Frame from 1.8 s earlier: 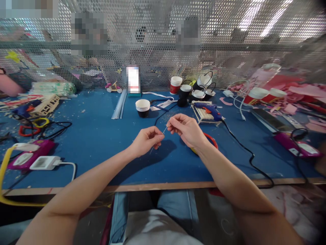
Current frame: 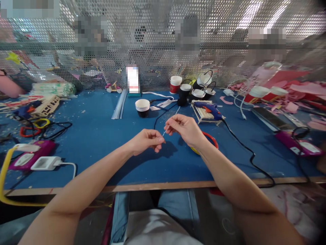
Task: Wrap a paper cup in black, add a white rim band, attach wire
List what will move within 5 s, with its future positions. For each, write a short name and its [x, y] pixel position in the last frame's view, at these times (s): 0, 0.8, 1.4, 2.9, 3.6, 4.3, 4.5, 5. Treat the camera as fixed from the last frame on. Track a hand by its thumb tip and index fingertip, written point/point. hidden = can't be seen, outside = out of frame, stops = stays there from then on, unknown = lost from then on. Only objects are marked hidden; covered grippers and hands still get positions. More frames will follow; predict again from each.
thin silver wire: [168, 127] [168, 128] [169, 129] [168, 124] [167, 125] [169, 122] [165, 127] [158, 119]
left hand: [166, 140]/[163, 144] [165, 139]/[165, 144] [168, 141]/[167, 146] [164, 136]/[162, 140] [163, 136]/[162, 139] [162, 134]/[165, 129] [163, 134]/[168, 131] [155, 127]/[157, 125]
right hand: [169, 119]/[168, 124] [175, 115]/[173, 117] [175, 114]/[174, 116] [164, 126]/[164, 129] [164, 126]/[164, 130] [167, 122]/[167, 121] [165, 124]/[164, 125] [203, 100]/[199, 97]

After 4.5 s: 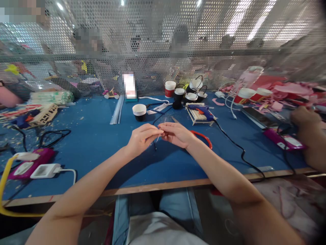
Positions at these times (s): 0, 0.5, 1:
thin silver wire: [161, 130] [155, 123] [171, 135]
left hand: [159, 136]/[164, 134] [152, 130]/[154, 129] [166, 136]/[167, 137]
right hand: [161, 127]/[160, 128] [195, 104]/[191, 101] [203, 114]/[207, 112]

